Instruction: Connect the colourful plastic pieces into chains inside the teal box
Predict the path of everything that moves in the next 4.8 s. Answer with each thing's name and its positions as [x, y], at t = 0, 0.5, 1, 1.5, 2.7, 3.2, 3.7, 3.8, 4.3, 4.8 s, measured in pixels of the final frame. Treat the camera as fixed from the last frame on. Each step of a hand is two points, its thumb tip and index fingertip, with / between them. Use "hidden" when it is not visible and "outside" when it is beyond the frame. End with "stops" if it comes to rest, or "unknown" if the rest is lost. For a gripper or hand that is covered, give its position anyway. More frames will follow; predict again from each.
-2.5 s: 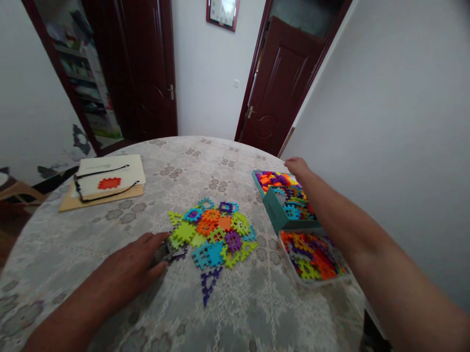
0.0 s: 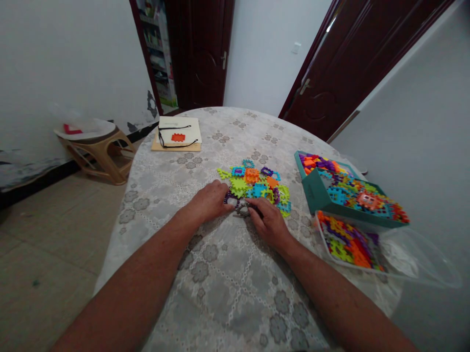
left hand: [232, 205]/[229, 197] [229, 208]/[233, 206] [239, 215]/[243, 210] [240, 210]/[251, 208] [239, 209]/[242, 206] [240, 208]/[239, 204] [238, 207]/[238, 207] [239, 207]/[238, 207] [239, 210]/[239, 209] [240, 211]/[242, 210]
right hand: [251, 210]/[243, 202] [251, 210]/[244, 202] [249, 212]/[244, 202] [277, 197]/[276, 191] [254, 209]/[244, 204] [269, 202]/[265, 197] [286, 207]/[282, 197] [283, 208]/[282, 201] [285, 220]/[283, 211] [287, 211]/[280, 202]

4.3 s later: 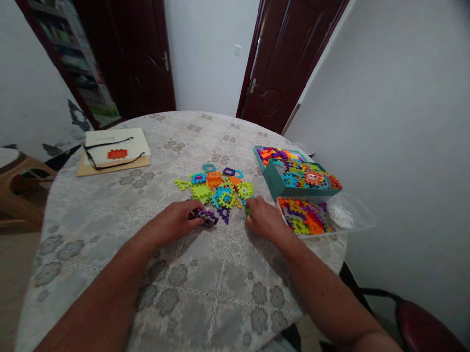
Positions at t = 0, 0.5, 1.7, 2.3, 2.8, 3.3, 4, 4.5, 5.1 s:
stack of grey and purple frame pieces: [206, 216] [208, 216] [209, 219] [211, 219] [210, 220] [209, 221] [211, 218] [267, 184] [308, 166]
lime green frame piece: hidden hidden [230, 201] [232, 202] [213, 212] [208, 213] [211, 213] hidden hidden
left hand: [203, 220]/[204, 220] [205, 222]/[207, 219] [205, 223]/[210, 220] [204, 221]/[206, 221] [203, 221]/[207, 213] [204, 221]/[208, 219] [207, 224]/[210, 218] [202, 209]/[202, 206] [197, 207]/[198, 205]
right hand: [252, 216]/[249, 208] [251, 208]/[242, 201] [234, 210]/[230, 205] [231, 209]/[231, 206] [222, 217]/[213, 214] [213, 222]/[208, 215] [211, 229]/[207, 213] [267, 188]/[264, 177] [312, 169]/[306, 164]

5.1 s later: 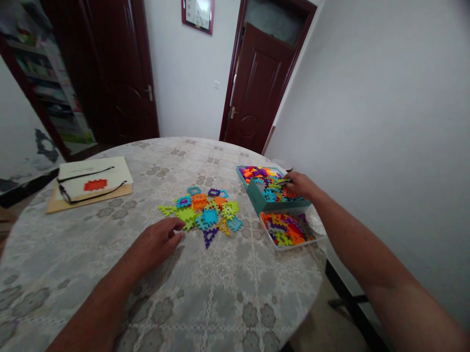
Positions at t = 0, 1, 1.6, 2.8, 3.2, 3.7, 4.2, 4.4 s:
bunch of lime green gear pieces: hidden [187, 221] [193, 222] [196, 239] [195, 243] [193, 247] stops
left hand: [183, 232]/[184, 230] [177, 234]/[181, 226] [191, 232]/[192, 225] [188, 244]/[184, 247] [186, 246]/[190, 239] [186, 251]/[190, 247] [186, 249]/[193, 234] [187, 249]/[194, 239]
right hand: [288, 184]/[283, 180] [226, 217]/[228, 203] [207, 233]/[201, 215] [212, 222]/[212, 232] [200, 241]/[196, 244] [223, 227]/[223, 214] [206, 234]/[203, 235] [195, 242]/[195, 254]

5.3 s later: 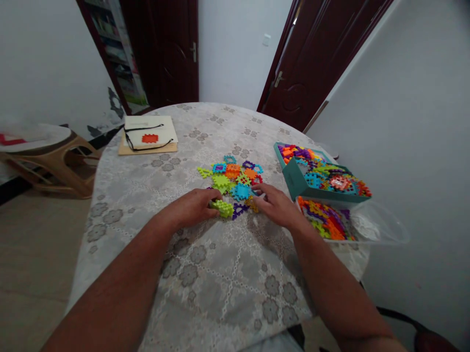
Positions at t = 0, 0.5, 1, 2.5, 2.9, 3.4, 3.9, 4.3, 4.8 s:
bunch of lime green gear pieces: [224, 208] [221, 208] [220, 203] [308, 168] stops
light blue frame piece: [256, 198] [225, 201] [222, 198] hidden hidden hidden hidden hidden hidden
yellow triangle piece: [252, 204] [252, 204] [252, 204] [252, 204] [252, 202] [250, 204] [242, 213] stops
left hand: [217, 213]/[222, 206] [216, 210]/[221, 204] [218, 208]/[220, 201] [220, 200]/[220, 198] [221, 204]/[222, 200] [222, 208]/[225, 202] [221, 210]/[226, 202] [222, 212]/[227, 203] [222, 220]/[228, 213]
right hand: [254, 198]/[251, 192] [227, 207]/[222, 205] [220, 213]/[219, 194] [305, 169]/[300, 163] [252, 209]/[251, 196] [249, 208]/[250, 199] [236, 211]/[241, 208] [238, 217]/[242, 210] [236, 219]/[239, 214]

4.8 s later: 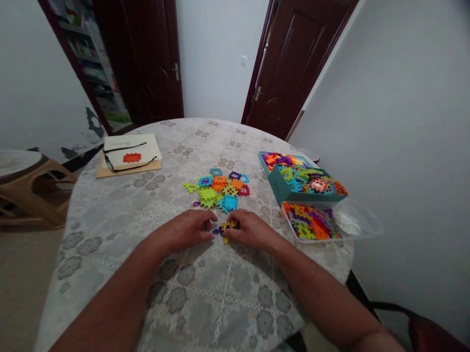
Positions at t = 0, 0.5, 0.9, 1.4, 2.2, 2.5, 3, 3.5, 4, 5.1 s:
purple triangle piece: [220, 230] [219, 223] [220, 222] [222, 221] [216, 222] [212, 221] [213, 221] [213, 218] [212, 218] [211, 215]
yellow triangle piece: [229, 228] [223, 221] [223, 221] [225, 221] [225, 225] [221, 225] [222, 223] [221, 222] stops
light blue square pieces: [228, 203] [228, 203] [228, 203] [228, 203] [229, 204] [229, 205] [226, 207] [294, 175] [309, 178] [309, 178]
left hand: [211, 235]/[218, 227] [220, 230]/[218, 231] [217, 225]/[216, 224] [220, 224]/[211, 230] [216, 227]/[216, 226] [215, 224]/[213, 226] [216, 224]/[216, 223] [215, 223]/[214, 223] [215, 223]/[214, 222] [218, 219]/[213, 217]
right hand: [225, 233]/[228, 226] [220, 226]/[221, 222] [222, 225]/[219, 222] [223, 226]/[216, 218] [234, 206]/[234, 196] [233, 207]/[232, 201] [228, 212]/[227, 200] [295, 181]/[291, 175] [322, 185]/[315, 179] [316, 237]/[324, 228]

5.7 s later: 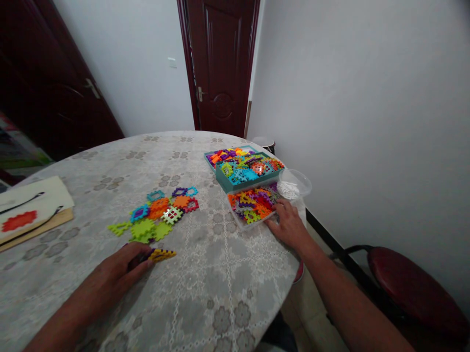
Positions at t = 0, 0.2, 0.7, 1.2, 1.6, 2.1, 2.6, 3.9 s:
purple triangle piece: [149, 254] [148, 255] [147, 257] [147, 257] [152, 256] [185, 253] [237, 208] hidden
yellow triangle piece: [162, 255] [163, 255] [163, 256] [163, 257] [168, 256] [193, 254] [238, 211] hidden
left hand: [156, 259]/[156, 256] [155, 260]/[156, 256] [155, 260]/[155, 258] [156, 260]/[155, 257] [159, 261]/[160, 255] [185, 262]/[188, 259] [180, 258]/[183, 252] [149, 250]/[147, 236]
right hand: [268, 219]/[272, 209] [271, 219]/[275, 212] [265, 222]/[273, 209] [258, 216]/[266, 205] [269, 216]/[270, 206] [199, 258]/[195, 252] [240, 212]/[234, 210] [176, 227]/[168, 218]

